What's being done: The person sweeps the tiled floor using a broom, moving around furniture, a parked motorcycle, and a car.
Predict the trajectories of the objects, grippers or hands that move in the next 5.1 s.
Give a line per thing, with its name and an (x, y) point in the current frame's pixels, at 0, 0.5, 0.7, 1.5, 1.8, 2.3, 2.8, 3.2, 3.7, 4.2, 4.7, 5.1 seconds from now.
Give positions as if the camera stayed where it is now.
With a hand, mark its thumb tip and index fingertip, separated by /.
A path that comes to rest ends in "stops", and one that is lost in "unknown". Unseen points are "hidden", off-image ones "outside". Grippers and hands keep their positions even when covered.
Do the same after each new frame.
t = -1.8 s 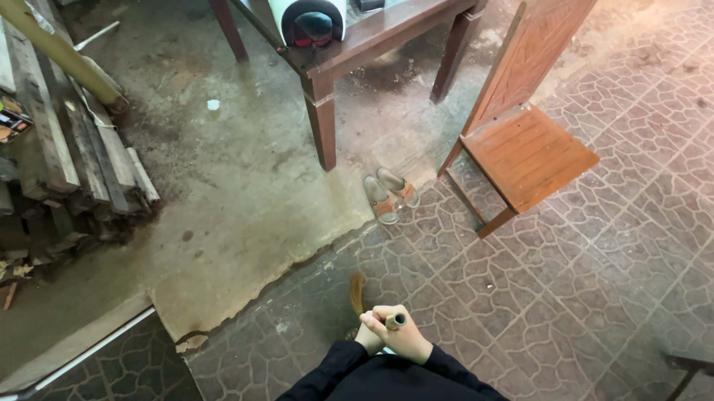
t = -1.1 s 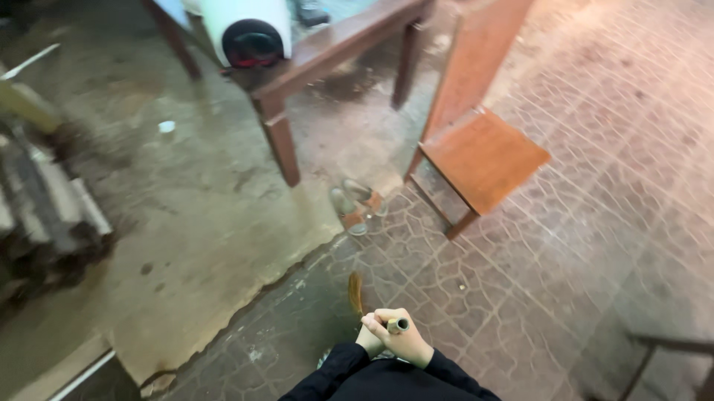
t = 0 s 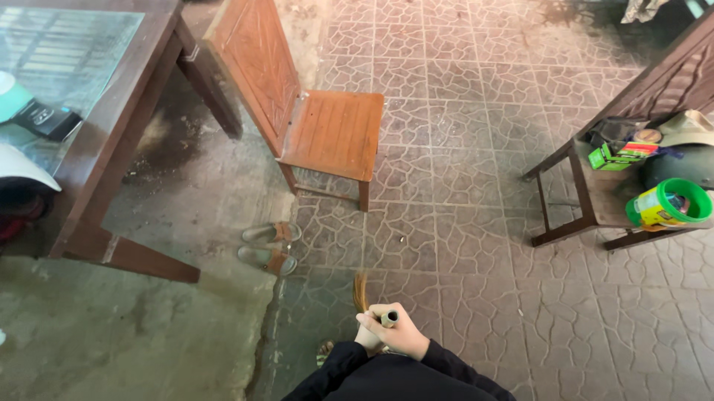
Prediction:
straw broom with a yellow handle: (363, 309) (331, 310) (311, 311) (325, 301) (325, 296) (248, 325) (332, 303) (254, 325) (342, 311) (298, 305) (310, 313) (333, 307)
left hand: (397, 322)/(392, 320) (373, 325)/(372, 328) (357, 321)/(351, 327) (336, 338)/(342, 329) (335, 342)/(335, 336) (298, 354)/(297, 341) (331, 353)/(329, 348) (304, 362)/(308, 346) (309, 356)/(308, 338) (324, 339)/(324, 336) (343, 351)/(344, 347) (341, 358)/(339, 353)
right hand: (360, 318)/(370, 327) (346, 345)/(358, 343) (332, 340)/(345, 343) (312, 342)/(318, 345) (304, 342)/(317, 346) (280, 351)/(289, 354) (306, 349)/(317, 356) (289, 358)/(297, 366) (341, 321)/(346, 333) (295, 337)/(304, 344) (327, 336)/(330, 352) (310, 341)/(317, 359)

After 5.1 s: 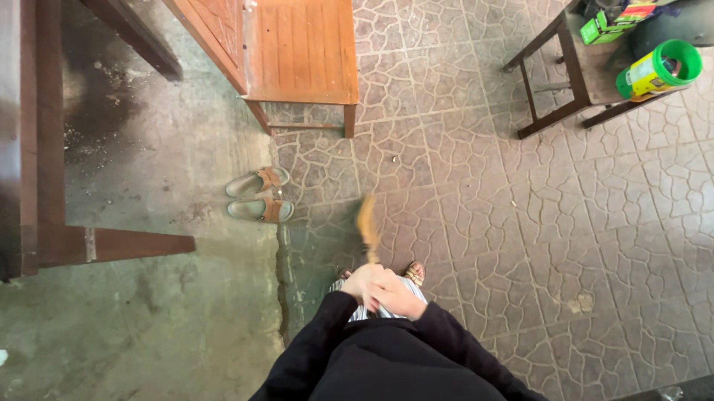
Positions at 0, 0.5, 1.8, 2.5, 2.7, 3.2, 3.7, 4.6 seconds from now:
straw broom with a yellow handle: (370, 247) (368, 219) (459, 167) (419, 183) (396, 188) (322, 250) (367, 234) (450, 250)
left hand: (387, 291)/(382, 287) (391, 249)/(387, 250) (442, 212)/(443, 208) (423, 223)/(421, 222) (406, 237)/(402, 236) (358, 273)/(352, 269) (375, 280)/(372, 275) (458, 299)/(454, 295)
right hand: (364, 287)/(375, 302) (372, 257)/(385, 268) (430, 206)/(444, 216) (405, 222)/(418, 228) (396, 242)/(415, 248) (346, 276)/(360, 281) (360, 290)/(381, 295) (448, 306)/(463, 313)

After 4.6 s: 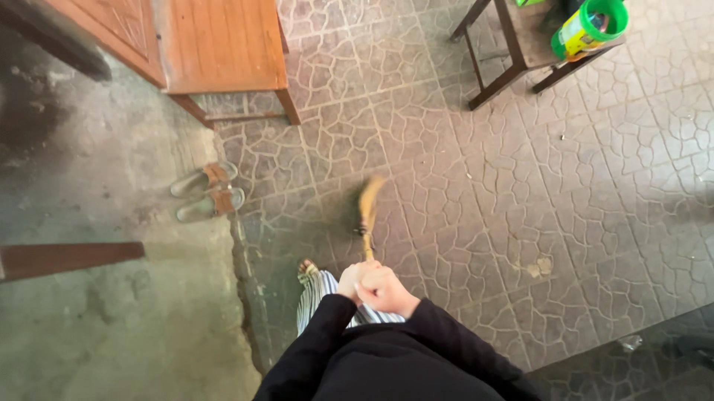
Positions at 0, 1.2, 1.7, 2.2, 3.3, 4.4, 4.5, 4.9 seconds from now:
straw broom with a yellow handle: (365, 231) (229, 331) (307, 294) (213, 352) (290, 327) (394, 326) (385, 328) (398, 324)
left hand: (380, 279)/(377, 275) (306, 337)/(297, 344) (315, 337)/(313, 330) (278, 369)/(275, 366) (313, 364)/(315, 359) (384, 372)/(390, 363) (397, 378)/(399, 370) (425, 362)/(425, 357)
right hand: (357, 288)/(374, 293) (292, 368)/(309, 366) (280, 368)/(291, 373) outside/(271, 399) (280, 387)/(295, 389) outside outside (406, 383)/(419, 384)

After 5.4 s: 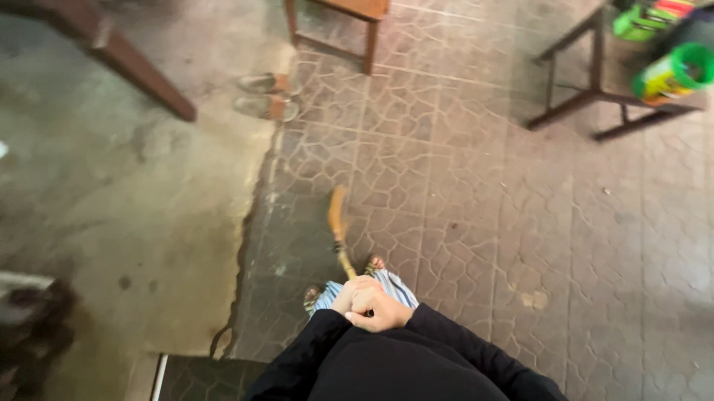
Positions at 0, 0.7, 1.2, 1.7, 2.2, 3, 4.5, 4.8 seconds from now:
straw broom with a yellow handle: (339, 246) (318, 262) (204, 327) (287, 270) (290, 278) (294, 268) (434, 223) (351, 231)
left hand: (374, 297)/(378, 291) (321, 307)/(326, 297) (283, 342)/(284, 330) (302, 325)/(307, 314) (323, 306)/(328, 296) (345, 294)/(349, 278) (405, 271)/(406, 268) (382, 273)/(380, 268)
right hand: (348, 314)/(362, 316) (285, 331)/(297, 335) (255, 362)/(271, 362) (264, 357)/(282, 358) (292, 330)/(306, 334) (327, 302)/(343, 307) (382, 285)/(398, 292) (384, 277)/(400, 285)

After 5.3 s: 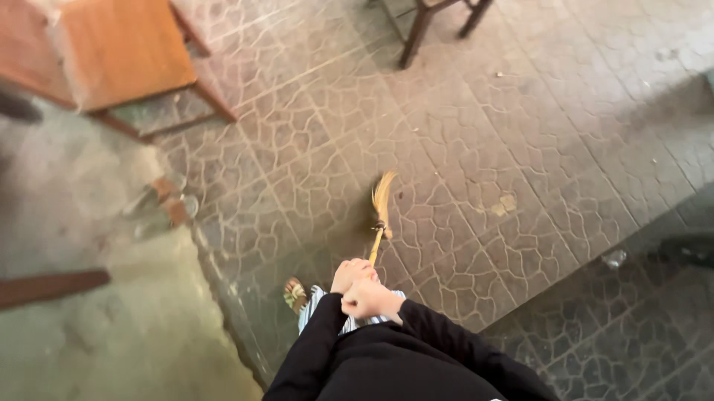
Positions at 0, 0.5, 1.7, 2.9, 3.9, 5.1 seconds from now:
straw broom with a yellow handle: (380, 226) (291, 237) (350, 216) (422, 278) (459, 311) (308, 365)
left hand: (374, 277)/(371, 277) (298, 274)/(295, 271) (333, 250)/(333, 247) (393, 310)/(393, 308) (405, 334)/(407, 333) (279, 330)/(283, 330)
right hand: (345, 307)/(356, 309) (270, 278)/(286, 283) (322, 229)/(323, 238) (398, 297)/(394, 311) (414, 328)/(407, 337) (297, 321)/(285, 329)

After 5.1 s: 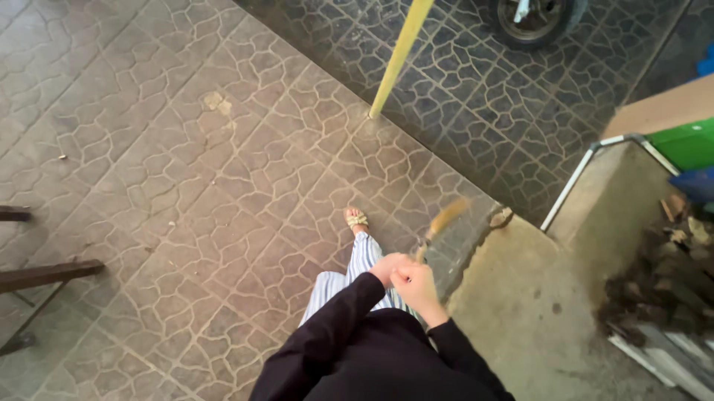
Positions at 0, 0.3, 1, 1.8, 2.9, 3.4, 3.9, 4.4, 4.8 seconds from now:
straw broom with a yellow handle: (427, 241) (379, 276) (362, 250) (279, 258) (293, 194) (334, 156) (230, 215) (279, 218) (221, 220)
left hand: (412, 279)/(411, 274) (381, 303)/(379, 296) (396, 296)/(394, 292) (336, 280)/(336, 276) (347, 216)/(350, 214) (365, 167)/(364, 165) (310, 194)/(306, 202) (313, 204)/(312, 205) (284, 207)/(285, 218)
right hand: (394, 271)/(405, 280) (363, 310)/(367, 312) (392, 306)/(397, 312) (330, 292)/(335, 294) (337, 220)/(349, 225) (353, 165)/(360, 166) (319, 218)/(326, 201) (314, 230)/(321, 218) (290, 245)/(295, 225)

